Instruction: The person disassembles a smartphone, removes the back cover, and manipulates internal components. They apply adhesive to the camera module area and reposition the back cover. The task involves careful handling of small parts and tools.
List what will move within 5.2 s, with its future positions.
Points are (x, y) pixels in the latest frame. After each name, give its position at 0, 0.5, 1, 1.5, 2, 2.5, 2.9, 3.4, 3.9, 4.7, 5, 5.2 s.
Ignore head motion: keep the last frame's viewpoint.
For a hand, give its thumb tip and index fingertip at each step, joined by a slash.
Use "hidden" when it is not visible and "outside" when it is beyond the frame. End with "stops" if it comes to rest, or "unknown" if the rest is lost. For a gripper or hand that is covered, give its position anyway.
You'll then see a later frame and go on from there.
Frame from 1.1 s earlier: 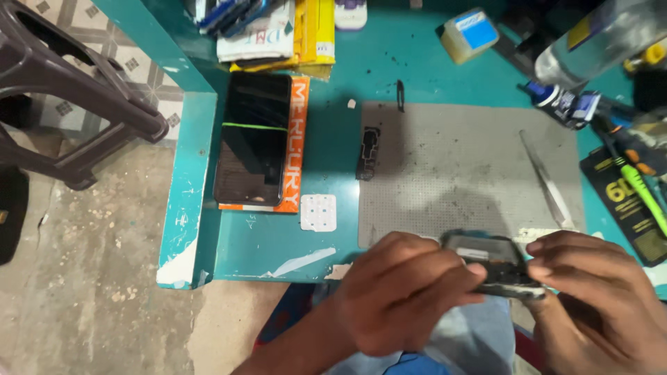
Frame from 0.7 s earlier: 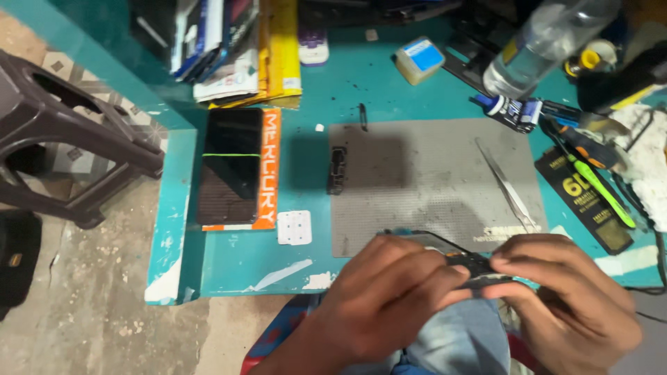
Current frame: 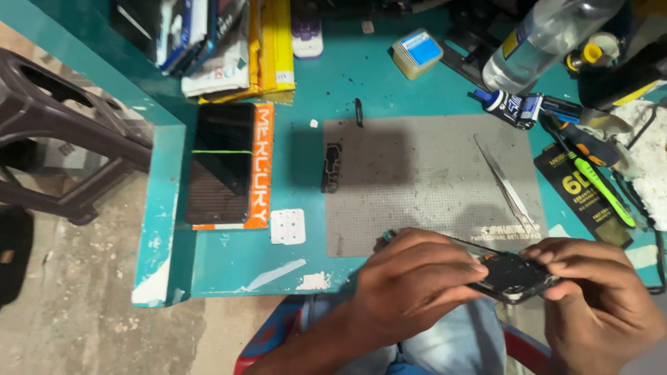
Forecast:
opened black smartphone: (477, 266) (466, 270) (478, 272) (424, 242) (411, 238) (419, 226) (419, 220) (418, 218) (420, 207) (424, 219) (425, 214) (424, 210)
white phone battery: hidden (456, 257) (469, 265) (418, 239) (411, 237) (410, 230) (413, 225) (414, 223) (426, 214) (432, 218) (433, 213) (435, 210)
left hand: (485, 297)/(478, 269) (495, 308)/(497, 281) (445, 275)/(461, 253) (410, 259)/(421, 237) (381, 263)/(384, 213) (384, 282)/(364, 207) (402, 279)/(373, 220) (426, 289)/(380, 233) (465, 328)/(408, 258) (474, 307)/(476, 260) (437, 251)/(445, 217) (439, 241)/(436, 197)
right hand: (543, 277)/(557, 273) (522, 292)/(539, 298) (544, 293)/(559, 309) (488, 263)/(498, 260) (474, 251)/(483, 246) (481, 229)/(487, 225) (469, 258)/(484, 228) (452, 268)/(467, 230) (481, 230)/(466, 187) (472, 256)/(486, 165) (471, 244)/(483, 154) (466, 240)/(474, 163)

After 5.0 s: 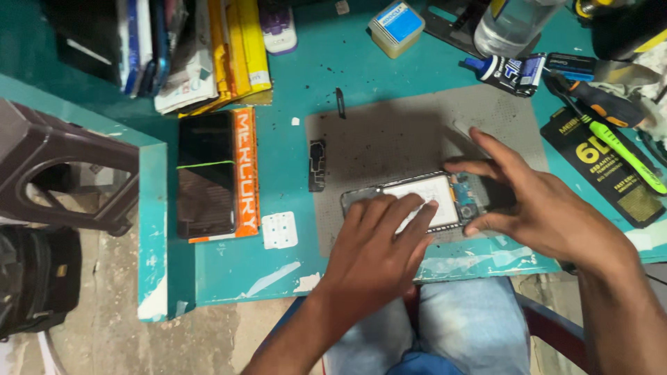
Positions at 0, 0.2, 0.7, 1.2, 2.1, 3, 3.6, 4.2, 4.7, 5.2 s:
opened black smartphone: (411, 205) (409, 201) (408, 195) (405, 196) (404, 194) (402, 197) (400, 197) (406, 199) (417, 197) (419, 193)
glue tube with blue cap: (508, 72) (508, 72) (508, 72) (508, 72) (508, 72) (508, 72) (508, 72) (513, 65) (497, 71) (563, 68)
left hand: (424, 245)/(427, 208) (429, 233)/(419, 186) (421, 229)/(401, 185) (419, 228)/(402, 187) (419, 230)/(398, 185) (416, 229)/(393, 170) (420, 231)/(398, 168) (421, 231)/(398, 170) (421, 232)/(399, 163) (416, 230)/(398, 158)
right hand: (468, 232)/(473, 130) (462, 229)/(462, 142) (460, 223)/(460, 202) (452, 234)/(453, 204) (461, 235)/(454, 204) (465, 232)/(453, 204) (457, 241)/(450, 201) (535, 80)/(561, 71) (513, 70)/(539, 77) (592, 71)/(609, 56)

